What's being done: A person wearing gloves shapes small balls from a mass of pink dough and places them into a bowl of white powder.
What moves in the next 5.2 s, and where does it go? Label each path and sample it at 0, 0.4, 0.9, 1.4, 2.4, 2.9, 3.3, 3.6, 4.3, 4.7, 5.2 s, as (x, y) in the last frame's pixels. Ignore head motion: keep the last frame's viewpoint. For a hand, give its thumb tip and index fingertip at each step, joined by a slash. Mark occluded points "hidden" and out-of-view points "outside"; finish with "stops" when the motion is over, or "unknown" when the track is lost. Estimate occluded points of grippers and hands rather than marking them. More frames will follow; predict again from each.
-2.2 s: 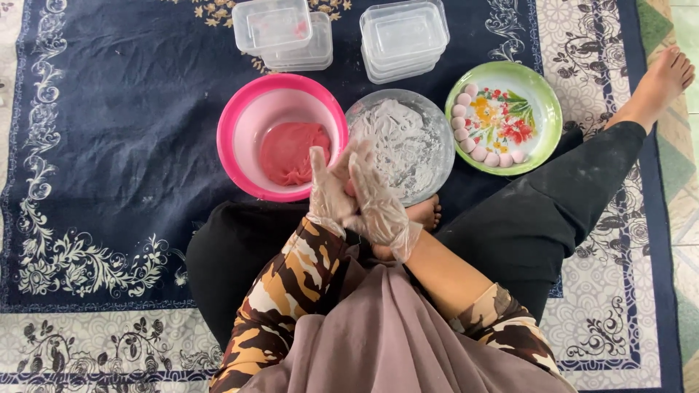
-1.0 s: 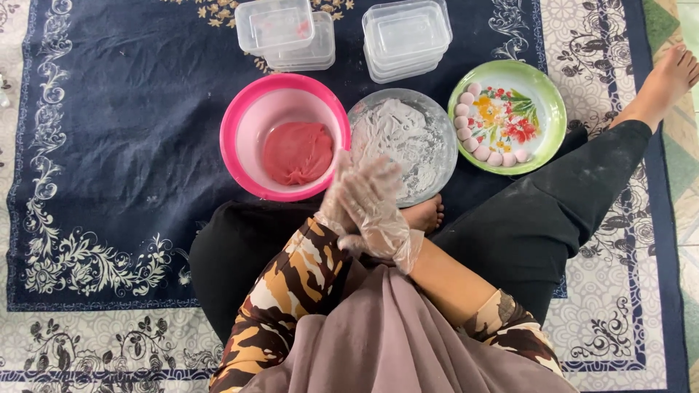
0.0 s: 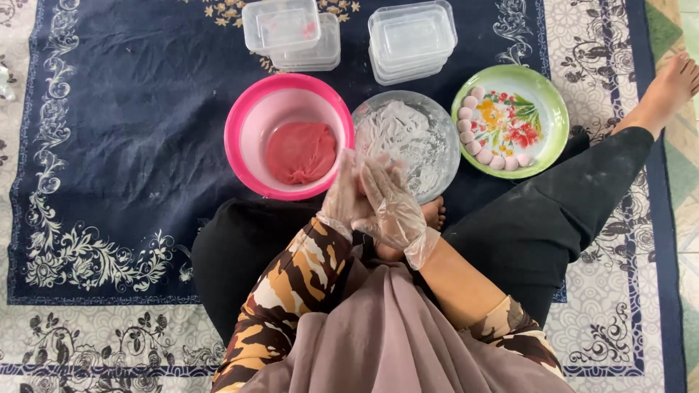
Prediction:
small pink dough ball: (362, 191) (346, 191) (350, 186) (368, 180) (352, 193) (354, 185) (356, 179) (356, 176) (368, 168) (374, 167) (381, 165)
left hand: (357, 180)/(374, 155) (324, 150)/(361, 133) (326, 148)/(362, 137) (335, 152)/(369, 139) (323, 151)/(360, 134) (332, 160)/(371, 148) (318, 149)/(356, 134) (321, 157)/(343, 148) (307, 144)/(323, 143) (308, 146)/(324, 144) (314, 152)/(327, 149)
right hand: (351, 231)/(362, 170) (345, 256)/(341, 194) (351, 238)/(356, 177) (353, 226)/(370, 164) (356, 237)/(354, 187) (347, 230)/(351, 174) (345, 222)/(332, 188) (349, 178)/(352, 166) (370, 174)/(364, 154) (359, 197)/(354, 161) (381, 174)/(375, 154)

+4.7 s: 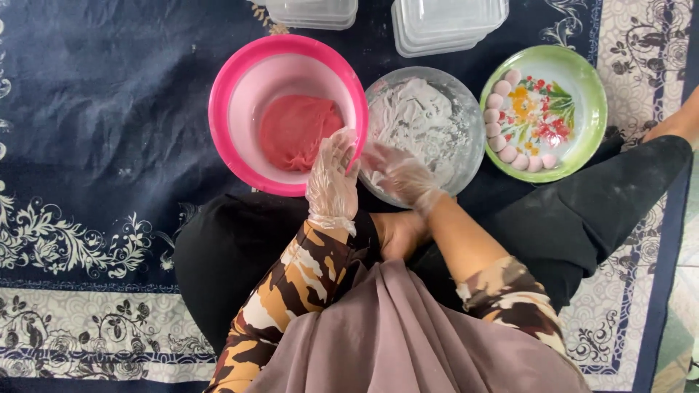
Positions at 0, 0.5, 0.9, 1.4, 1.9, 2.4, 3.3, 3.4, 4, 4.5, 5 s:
small pink dough ball: (391, 150) (401, 152) (378, 172) (383, 175) (391, 156) (397, 156) (418, 143) (424, 138) (426, 146) (427, 149) (421, 148)
left hand: (323, 139)/(341, 131) (328, 142)/(343, 135) (329, 146)/(344, 137) (328, 151)/(345, 139) (331, 148)/(344, 139) (331, 148)/(345, 139) (333, 147)/(346, 138) (332, 147)/(346, 139) (336, 147)/(347, 140) (338, 147)/(351, 140) (368, 149)/(374, 146)
right hand: (371, 188)/(370, 144) (399, 162)/(395, 137) (383, 184)/(374, 164) (380, 193)/(381, 179) (385, 165)/(384, 148) (398, 169)/(393, 154) (416, 155)/(412, 136) (421, 149)/(426, 127) (419, 154)/(421, 136) (421, 144)/(418, 136) (421, 143)/(419, 142)

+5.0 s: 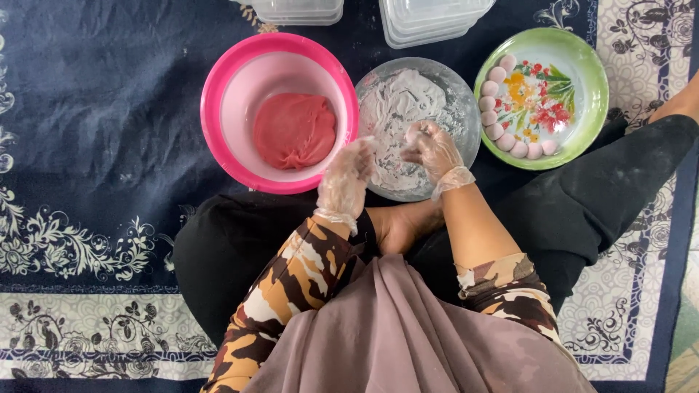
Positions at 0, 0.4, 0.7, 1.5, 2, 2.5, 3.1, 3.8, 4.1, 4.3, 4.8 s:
small pink dough ball: (414, 138) hidden hidden hidden (407, 161) (406, 160) (404, 157) (399, 158) (402, 159) (423, 151) (622, 48)
left hand: (358, 142)/(365, 138) (370, 142)/(382, 142) (367, 137)/(381, 132) (377, 141)/(391, 140) (385, 139)/(379, 135) (408, 153)/(403, 144) (383, 145)/(379, 138) (405, 158)/(392, 141) (385, 146)/(381, 136) (367, 151)/(367, 141) (370, 157)/(379, 145)
right hand: (413, 133)/(411, 132) (377, 170)/(372, 146) (367, 183)/(368, 140) (387, 169)/(384, 138) (388, 167)/(399, 137) (387, 165)/(391, 137) (386, 161)/(389, 134) (385, 170)/(392, 139) (391, 166)/(389, 141) (400, 159)/(402, 134) (570, 65)/(578, 65)

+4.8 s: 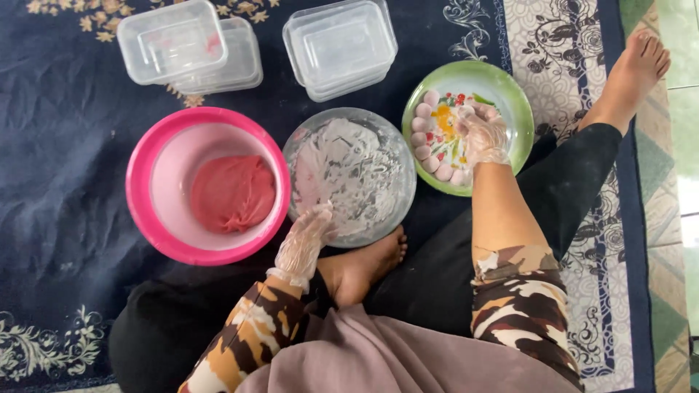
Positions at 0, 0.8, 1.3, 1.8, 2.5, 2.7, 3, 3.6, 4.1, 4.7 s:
small pink dough ball: (463, 114) (436, 67) (401, 117) stops
left hand: (307, 223)/(315, 209) (321, 210)/(328, 205) (320, 216)/(325, 210) (251, 227)/(252, 228) (220, 237)/(210, 229) (206, 240)/(211, 226) (186, 244)/(199, 232) (153, 207)/(173, 200) (164, 202)/(181, 197) (177, 204)/(180, 198)
right hand: (464, 108)/(472, 105) (445, 84)/(437, 75) (438, 84)/(437, 78) (328, 248)/(331, 244) (294, 246)/(297, 241) (278, 240)/(293, 241) (298, 250)/(300, 252) (259, 228)/(244, 217) (314, 215)/(310, 213) (270, 216)/(260, 206)

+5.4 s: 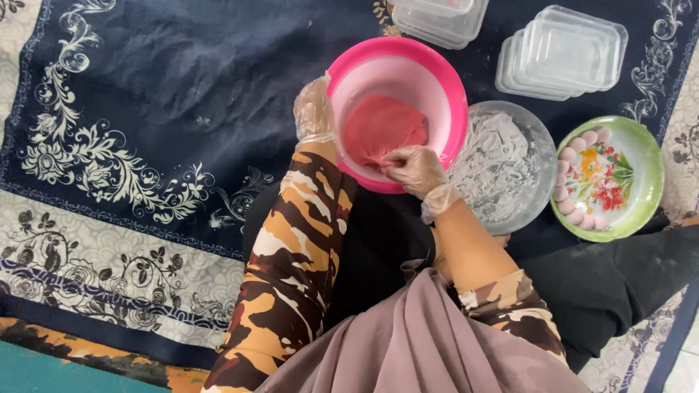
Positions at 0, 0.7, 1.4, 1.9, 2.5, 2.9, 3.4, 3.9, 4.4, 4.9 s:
stretchy pink dough piece: (384, 164) (388, 147) (392, 141) (391, 140) (388, 146) (392, 144) (402, 142) (469, 184) (479, 220) (452, 207)
left hand: (338, 91)/(339, 94) (394, 149)/(383, 137) (385, 144)/(394, 129) (390, 134)/(396, 122) (390, 143)/(390, 127) (391, 144)/(393, 135) (397, 109)/(400, 95) (463, 164)/(457, 159) (485, 210)/(476, 200) (458, 205)/(458, 204)
right hand: (383, 172)/(381, 159) (382, 160)/(384, 131) (392, 149)/(394, 140) (373, 164)/(385, 137) (388, 152)/(386, 145) (387, 145)/(390, 143) (404, 147)/(404, 127) (467, 194)/(480, 178) (483, 220)/(481, 211) (527, 220)/(526, 201)

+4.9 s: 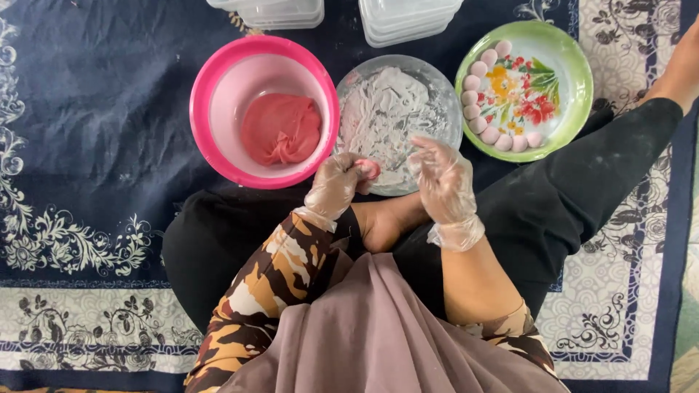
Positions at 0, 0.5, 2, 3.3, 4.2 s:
stretchy pink dough piece: (367, 169) (383, 171) (383, 170) (384, 158) (379, 161)
left hand: (371, 165)/(373, 164) (390, 181)/(382, 169) (389, 180)/(383, 164) (353, 154)/(354, 159) (377, 165)/(379, 159)
right hand: (413, 157)/(409, 138) (380, 174)/(380, 162) (394, 165)/(389, 158) (414, 149)/(420, 145) (418, 145)/(408, 140)

